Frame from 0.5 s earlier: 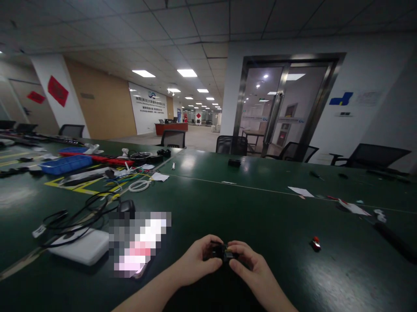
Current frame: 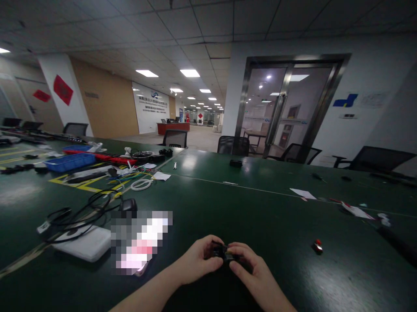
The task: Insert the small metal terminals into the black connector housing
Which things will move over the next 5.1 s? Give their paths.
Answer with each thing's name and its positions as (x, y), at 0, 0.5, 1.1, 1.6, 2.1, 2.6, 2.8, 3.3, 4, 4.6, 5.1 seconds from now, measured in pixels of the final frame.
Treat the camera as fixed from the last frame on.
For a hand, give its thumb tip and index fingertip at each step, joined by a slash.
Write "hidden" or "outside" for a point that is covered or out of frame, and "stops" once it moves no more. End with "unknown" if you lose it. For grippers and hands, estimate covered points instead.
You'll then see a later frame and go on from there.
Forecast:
black connector housing: (222, 252) (223, 252) (224, 251) (224, 248) (225, 249) (226, 246) (226, 244) (228, 247) (229, 248) (228, 249) (227, 245)
small metal terminal: (229, 255) (227, 251) (228, 251) (229, 247) (231, 247) (231, 245) (230, 244) (231, 246) (232, 248) (235, 247) (255, 236)
left hand: (224, 264)/(226, 248) (223, 257)/(224, 244) (224, 261)/(225, 244) (223, 256)/(224, 243) (224, 261)/(225, 243) (224, 256)/(225, 239) (224, 251)/(226, 239) (224, 248)/(227, 241) (225, 253)/(228, 243) (228, 257)/(229, 243) (225, 251)/(226, 240)
right hand: (231, 262)/(226, 252) (233, 261)/(228, 247) (235, 257)/(228, 247) (235, 254)/(229, 242) (237, 253)/(233, 239) (237, 251)/(236, 237) (238, 250)/(235, 237) (235, 258)/(233, 240) (235, 258)/(231, 243) (240, 251)/(235, 244) (259, 242)/(256, 231)

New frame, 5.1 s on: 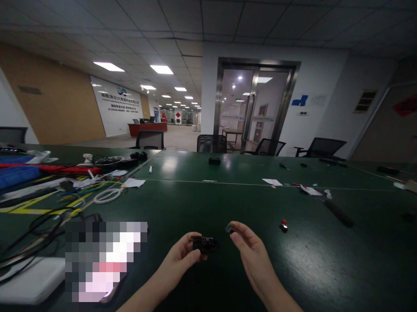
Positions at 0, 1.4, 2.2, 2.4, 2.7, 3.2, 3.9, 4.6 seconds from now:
small metal terminal: (229, 229) (238, 223) (224, 233) (216, 241) (210, 247) (209, 250) (207, 247) (206, 245)
right hand: (233, 234)/(230, 224) (243, 225)/(242, 219) (228, 238)/(227, 228) (219, 247)/(217, 236) (213, 254)/(210, 245) (212, 256)/(208, 249) (212, 259)/(211, 239) (214, 254)/(214, 237)

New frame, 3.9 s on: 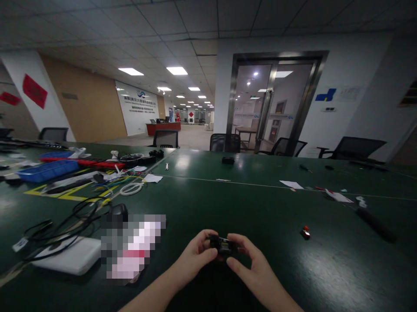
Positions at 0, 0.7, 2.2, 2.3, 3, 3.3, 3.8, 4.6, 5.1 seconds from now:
black connector housing: (222, 245) (222, 244) (225, 236) (224, 236) (222, 245) stops
small metal terminal: (225, 245) (224, 243) (230, 237) (229, 236) (225, 245) stops
left hand: (219, 252)/(219, 238) (216, 248)/(217, 237) (201, 231)/(199, 218) (213, 243)/(210, 226) (219, 248)/(223, 242) (218, 246)/(222, 242) (216, 244)/(220, 242) (216, 246)/(221, 244) (219, 250)/(222, 244)
right hand: (230, 258)/(228, 237) (231, 253)/(231, 236) (236, 244)/(235, 231) (235, 244)/(234, 231) (231, 250)/(229, 238) (235, 250)/(231, 235) (248, 237)/(242, 231) (229, 255)/(226, 239) (229, 254)/(224, 246)

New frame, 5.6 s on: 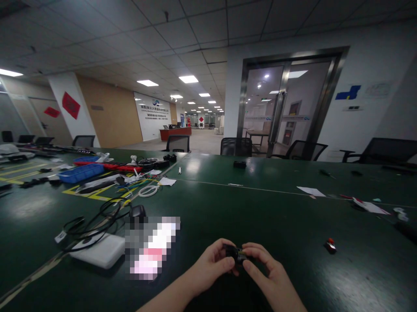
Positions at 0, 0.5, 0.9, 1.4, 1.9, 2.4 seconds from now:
small metal terminal: (241, 256) (252, 245) (258, 239) (266, 237) stops
left hand: (235, 261)/(238, 251) (234, 257)/(236, 248) (233, 254)/(233, 243) (231, 252)/(231, 243) (231, 248)/(233, 241) (230, 247)/(233, 241)
right hand: (245, 259)/(241, 255) (255, 249)/(252, 240) (262, 243)/(260, 234) (269, 240)/(267, 232) stops

